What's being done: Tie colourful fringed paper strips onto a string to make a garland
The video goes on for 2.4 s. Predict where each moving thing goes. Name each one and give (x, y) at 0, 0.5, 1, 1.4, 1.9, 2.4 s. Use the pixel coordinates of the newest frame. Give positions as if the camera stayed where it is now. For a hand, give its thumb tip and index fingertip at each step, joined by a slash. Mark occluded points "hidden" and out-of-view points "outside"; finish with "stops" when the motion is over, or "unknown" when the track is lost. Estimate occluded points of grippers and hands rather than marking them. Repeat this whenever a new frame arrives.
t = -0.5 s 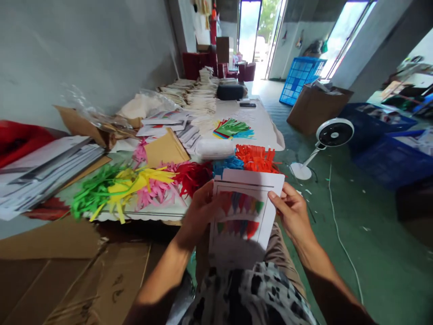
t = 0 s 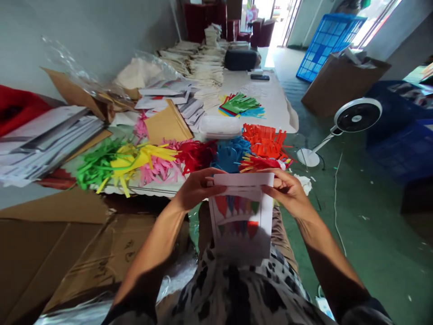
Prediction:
white packaging sleeve with colourful garland picture: (242, 218) (241, 229) (243, 229) (243, 230) (229, 221) (224, 223)
left hand: (229, 191)/(228, 178) (225, 196)/(229, 193) (240, 198)/(235, 182) (225, 196)/(230, 182) (224, 187)/(228, 182) (219, 181)/(223, 174)
right hand: (264, 188)/(259, 171) (260, 194)/(258, 196) (259, 197)/(258, 188) (261, 192)/(254, 184) (250, 190)/(244, 181) (242, 183)/(236, 177)

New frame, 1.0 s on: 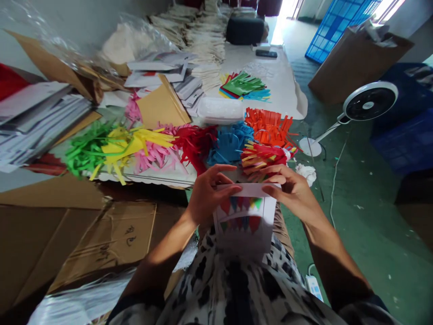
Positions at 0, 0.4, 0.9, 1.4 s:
white packaging sleeve with colourful garland picture: (244, 221) (244, 221) (229, 212) (224, 214)
left hand: (243, 189)/(237, 172) (226, 186)/(232, 172) (224, 177)/(228, 171) (219, 171)/(224, 163)
right hand: (262, 188)/(262, 179) (265, 183)/(257, 175) (252, 180)/(246, 171) (244, 173)/(238, 166)

